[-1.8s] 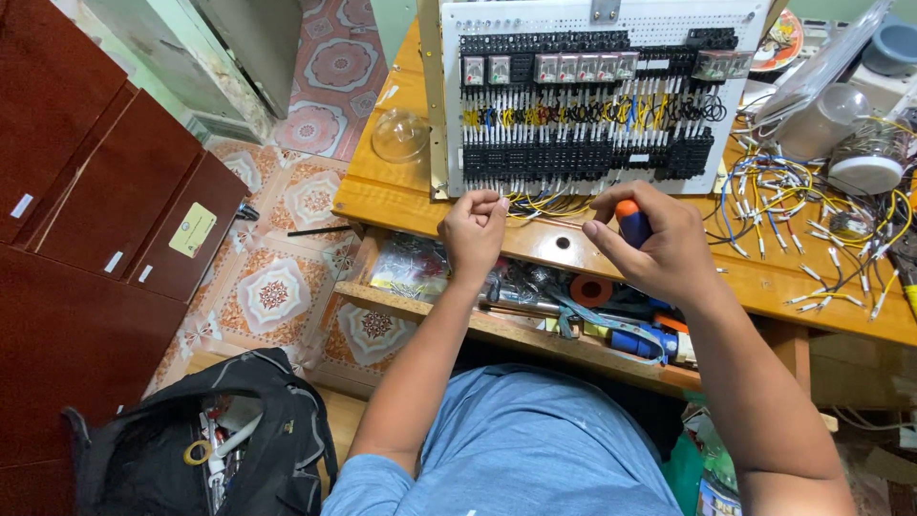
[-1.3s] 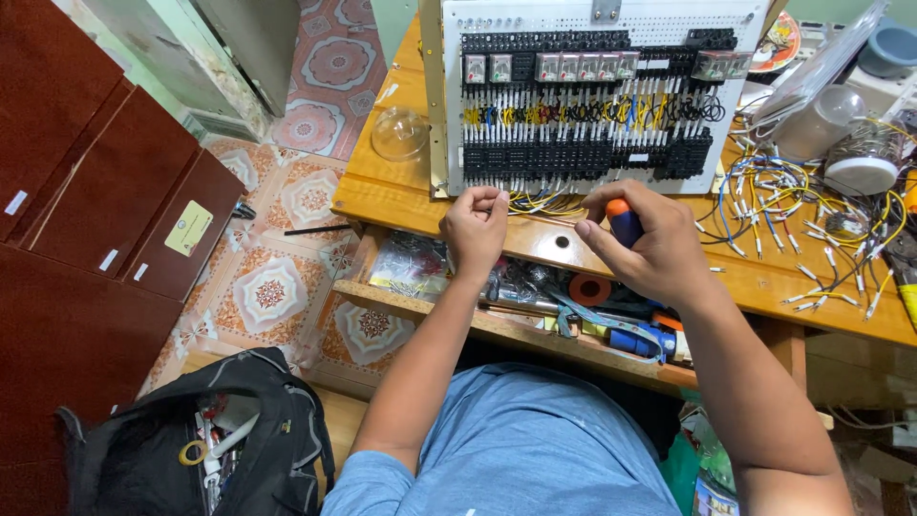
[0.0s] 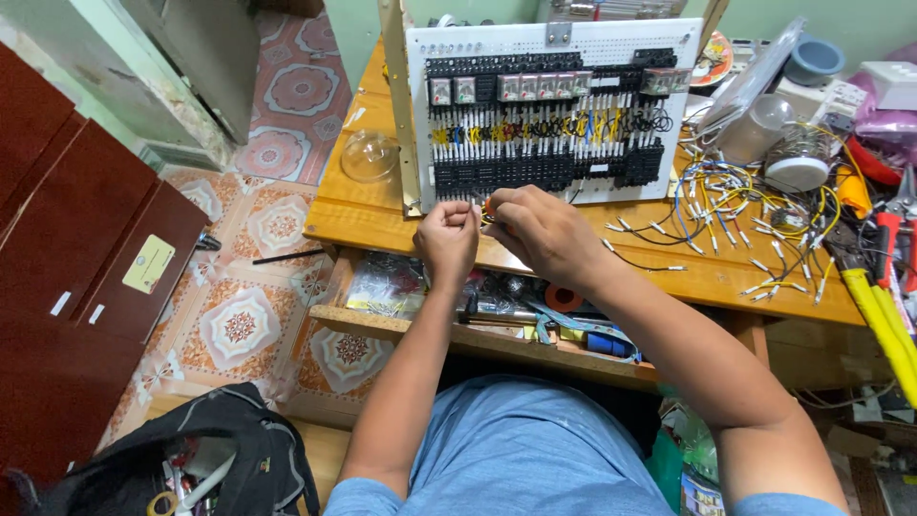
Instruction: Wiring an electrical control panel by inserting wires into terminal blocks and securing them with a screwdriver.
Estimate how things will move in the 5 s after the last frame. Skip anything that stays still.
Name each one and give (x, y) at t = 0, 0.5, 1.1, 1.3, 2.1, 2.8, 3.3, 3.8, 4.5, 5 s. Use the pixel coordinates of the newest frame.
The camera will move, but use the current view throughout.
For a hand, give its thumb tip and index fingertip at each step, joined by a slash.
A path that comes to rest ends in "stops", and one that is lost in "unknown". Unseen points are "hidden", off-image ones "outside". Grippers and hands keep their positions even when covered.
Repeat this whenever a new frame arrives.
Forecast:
orange and blue screwdriver: (493, 209) (488, 217) (482, 225) (479, 224) (483, 227) (498, 200) (506, 203) (492, 212) (488, 208) (483, 209)
right hand: (486, 228)/(495, 217) (471, 234)/(472, 222) (467, 241)/(470, 231) (469, 237)/(465, 229) (474, 239)/(465, 229) (497, 221)/(491, 219) (512, 213)/(506, 218) (491, 226)/(497, 230) (481, 228)/(484, 217) (477, 235)/(477, 215)

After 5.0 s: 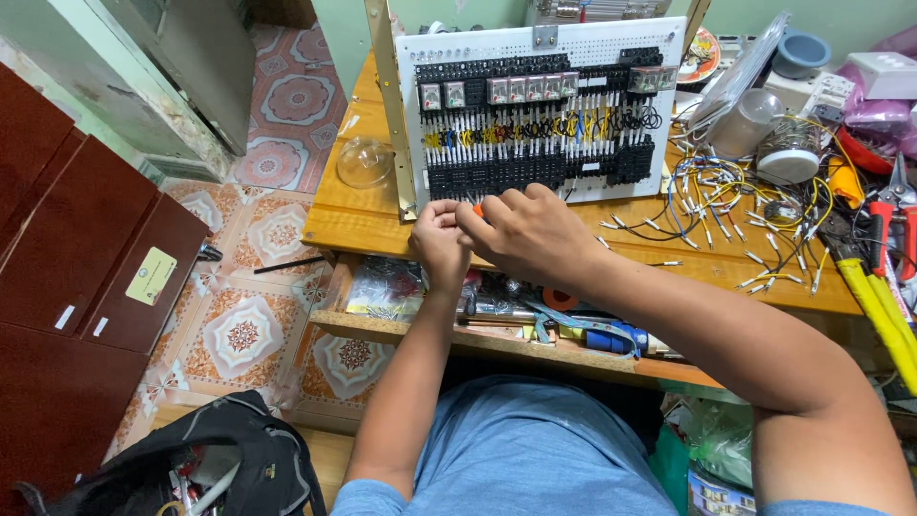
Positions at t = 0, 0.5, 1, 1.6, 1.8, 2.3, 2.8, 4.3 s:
orange and blue screwdriver: (479, 211) (474, 214) (477, 209) (481, 205) (484, 205) (493, 207) (585, 223) (555, 213)
yellow jumper wire loop: hidden hidden hidden hidden hidden (476, 220) (511, 218) (515, 220)
left hand: (469, 215)/(461, 209) (468, 211)/(463, 208) (467, 212)/(460, 209) (473, 214)/(465, 208) (473, 213)/(465, 208) (475, 217)/(471, 216) (492, 224)/(489, 219) (497, 213)/(491, 218)
right hand: (474, 236)/(473, 217) (478, 238)/(471, 221) (474, 236)/(476, 221) (467, 223)/(480, 212) (475, 228)/(482, 222) (481, 213)/(489, 195) (581, 174)/(579, 180) (562, 184)/(557, 171)

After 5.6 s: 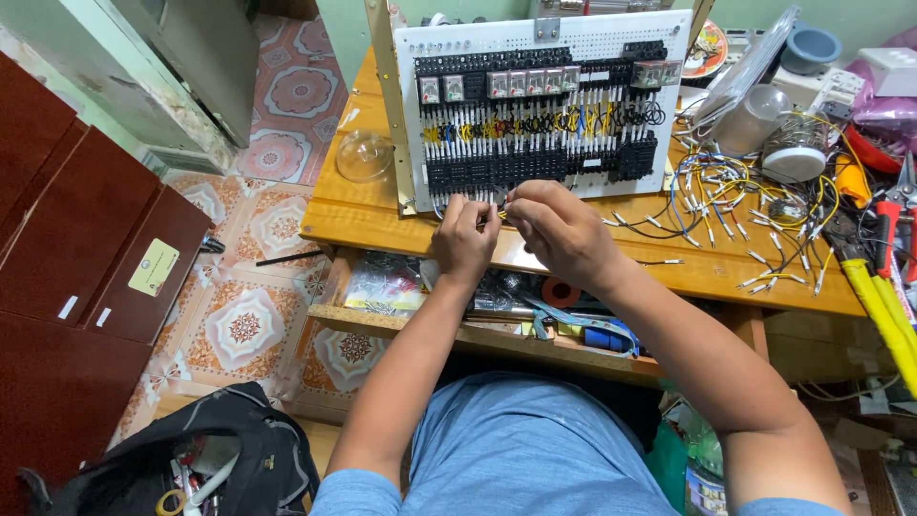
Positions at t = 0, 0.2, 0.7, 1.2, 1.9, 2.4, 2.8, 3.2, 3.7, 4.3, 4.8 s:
orange and blue screwdriver: hidden hidden (506, 220) (502, 213) (505, 218) (502, 217) (505, 215) (512, 190) (535, 191) (524, 198) (514, 199)
right hand: (511, 219)/(505, 209) (510, 219)/(499, 209) (491, 227)/(481, 219) (498, 223)/(489, 218) (496, 229)/(487, 219) (499, 233)/(487, 225) (501, 230)/(488, 222) (514, 213)/(504, 207) (542, 199)/(535, 202) (530, 208)/(526, 208) (515, 214)/(512, 212)

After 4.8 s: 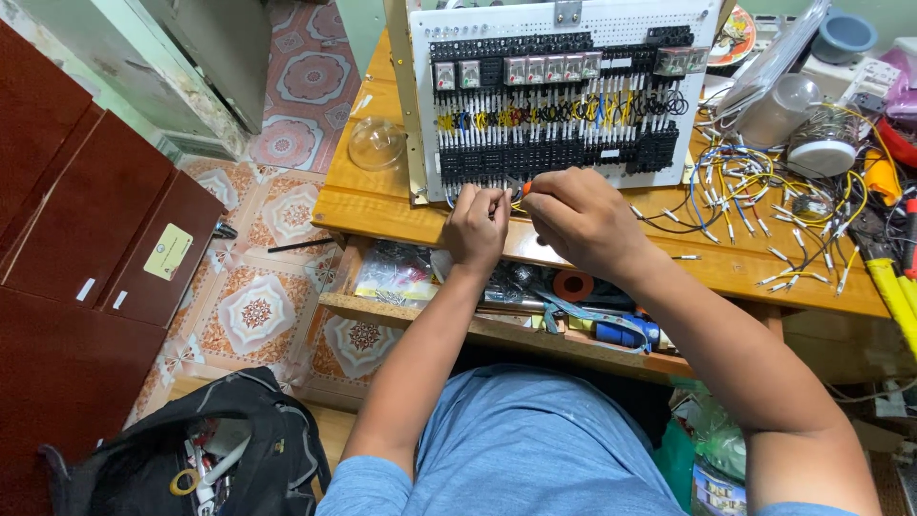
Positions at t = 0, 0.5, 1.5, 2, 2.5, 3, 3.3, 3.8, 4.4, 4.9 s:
orange and blue screwdriver: (529, 189) (525, 197) (526, 190) (522, 190) (518, 189) (701, 228) outside (899, 251) (834, 241) (856, 216)
short yellow wire with white ferrules: hidden hidden hidden hidden hidden hidden hidden (855, 224) (807, 215) (828, 198)
left hand: (507, 191)/(501, 199) (497, 191)/(498, 205) (496, 201)/(498, 208) (492, 202)/(496, 204) (499, 203)/(498, 203) (507, 197)/(499, 204) (514, 194)/(508, 204) (517, 193)/(511, 196) (509, 198)/(504, 200) (509, 202)/(505, 201)
right hand: (529, 205)/(527, 203) (525, 218)/(517, 203) (515, 216)/(516, 192) (518, 214)/(511, 193) (516, 212)/(525, 206) (715, 230)/(740, 206) outside (868, 246)/(874, 224) (818, 246)/(827, 226) (847, 216)/(855, 194)

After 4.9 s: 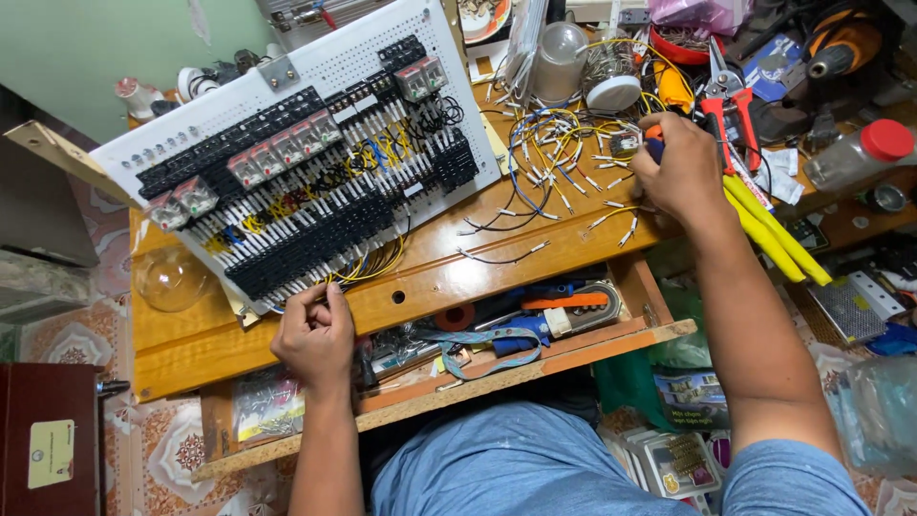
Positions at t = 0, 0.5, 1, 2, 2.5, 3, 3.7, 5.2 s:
orange and blue screwdriver: (653, 146) (512, 194) (497, 193) (405, 315) (406, 336) (406, 338) (412, 325) (414, 323)
short yellow wire with white ferrules: (625, 138) (478, 206) (437, 243) (353, 318) (373, 355) (365, 360) (357, 334) (374, 355)
yellow jumper wire loop: (365, 271) (339, 284) stops
left hand: (329, 286)/(324, 289) (454, 278)/(437, 252) (431, 273)/(424, 260) (325, 317)/(345, 312) (331, 350)/(359, 361) (328, 345)/(349, 349) (348, 341)/(349, 338) (345, 350)/(360, 362)
right hand: (646, 149)/(644, 125) (486, 201)/(477, 189) (499, 209)/(501, 196) (361, 317)/(350, 310) (373, 343)/(383, 351) (373, 354)/(379, 353) (357, 305)/(361, 304) (378, 329)/(381, 328)

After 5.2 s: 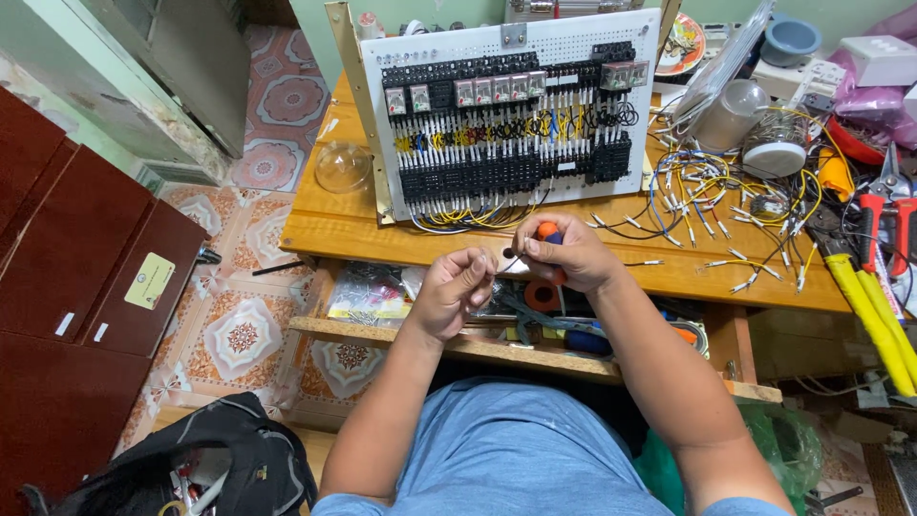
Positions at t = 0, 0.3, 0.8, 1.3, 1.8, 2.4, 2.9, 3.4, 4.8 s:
orange and blue screwdriver: (553, 252) (550, 268) (554, 251) (550, 250) (546, 251) (529, 243) stops
short yellow wire with white ferrules: (504, 268) (504, 280) (497, 257) (499, 236) (480, 231) (493, 248) stops
left hand: (484, 253)/(490, 269) (493, 279)/(493, 291) (478, 244)/(485, 253) (480, 233)/(482, 230) (443, 215)/(446, 216) (491, 248)/(495, 243) (491, 241)/(492, 232) stops
right hand: (524, 243)/(521, 248) (521, 280)/(521, 277) (517, 245)/(518, 246) (515, 219)/(516, 220) (511, 224)/(509, 223) (497, 240)/(491, 233) stops

